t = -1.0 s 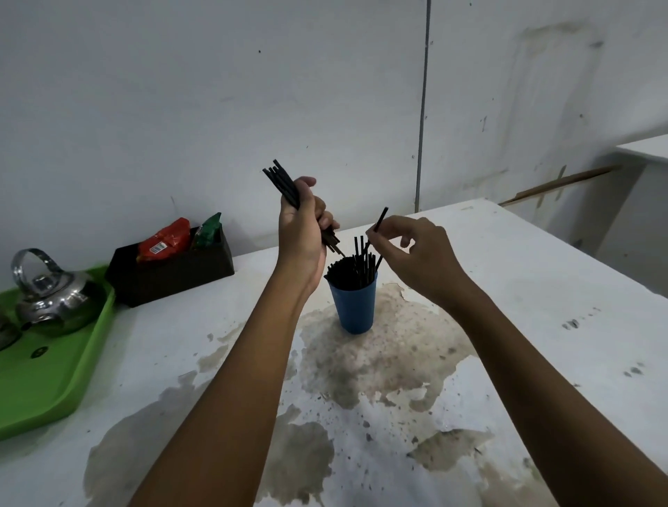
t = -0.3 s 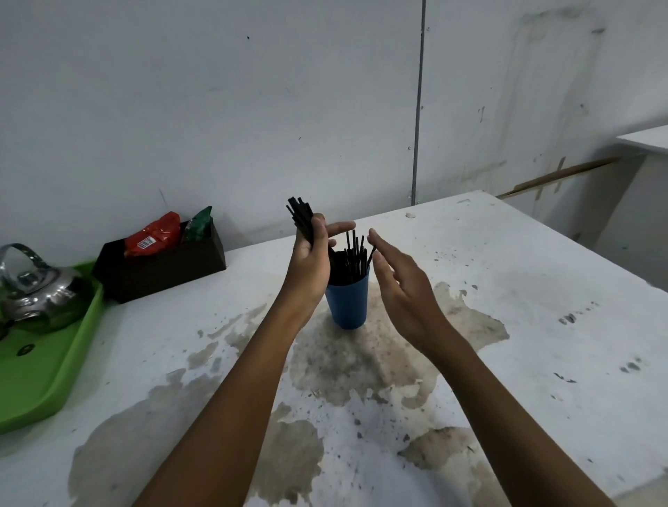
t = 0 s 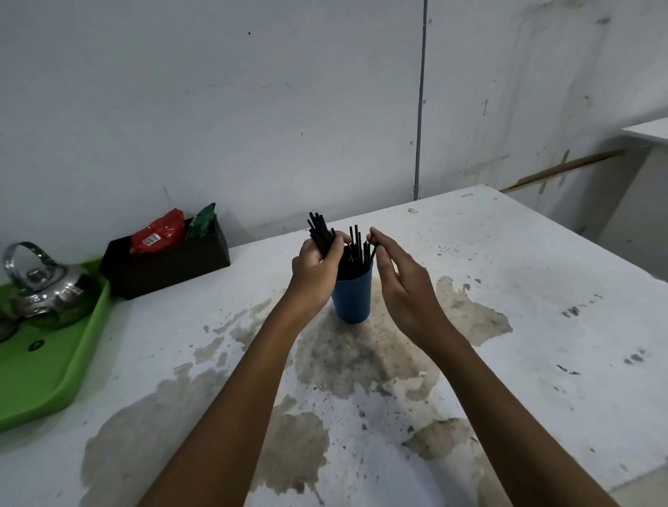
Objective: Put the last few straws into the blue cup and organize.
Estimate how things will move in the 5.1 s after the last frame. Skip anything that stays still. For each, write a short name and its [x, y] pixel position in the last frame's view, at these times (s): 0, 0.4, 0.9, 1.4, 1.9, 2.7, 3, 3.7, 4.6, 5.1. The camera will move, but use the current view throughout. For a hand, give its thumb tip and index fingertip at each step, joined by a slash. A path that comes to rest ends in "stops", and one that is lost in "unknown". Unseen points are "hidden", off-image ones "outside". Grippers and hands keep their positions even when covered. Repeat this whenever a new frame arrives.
bundle of black straws: [327, 243] [336, 253] hidden hidden hidden hidden hidden hidden hidden hidden
left hand: [339, 235]/[352, 241] [322, 216]/[316, 207] [320, 236]/[326, 220] [329, 252]/[328, 232] [331, 260]/[328, 231] [366, 291]/[338, 257] [363, 290]/[339, 262] [372, 291]/[330, 249] [377, 271]/[361, 240] [377, 292]/[372, 248]
right hand: [380, 251]/[371, 228] [385, 241]/[377, 218] [376, 250]/[364, 229] [363, 255]/[351, 246] [359, 257]/[346, 237] [359, 261]/[351, 262] [347, 261]/[337, 243] [381, 300]/[378, 272] [345, 313]/[360, 283] [351, 315]/[361, 288]

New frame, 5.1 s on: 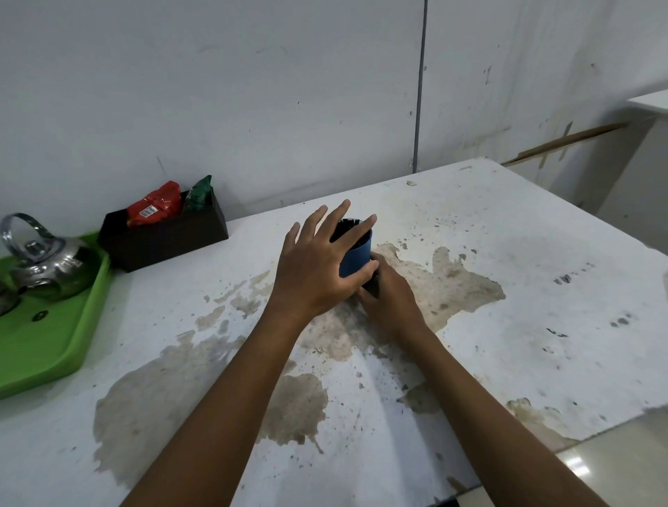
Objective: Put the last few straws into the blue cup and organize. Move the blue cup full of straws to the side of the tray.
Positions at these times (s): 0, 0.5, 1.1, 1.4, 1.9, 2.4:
blue cup: [354, 259] [355, 259] [305, 254] [200, 268] [127, 259] [115, 259]
left hand: [374, 259]/[370, 216] [372, 245]/[342, 198] [326, 249]/[280, 232] [220, 261]/[171, 252] [147, 248]/[102, 252] [138, 271]/[81, 261]
right hand: [349, 283]/[359, 257] [345, 281]/[360, 257] [323, 292]/[330, 267] [262, 299]/[267, 285] [252, 298]/[256, 273] [245, 302]/[254, 278]

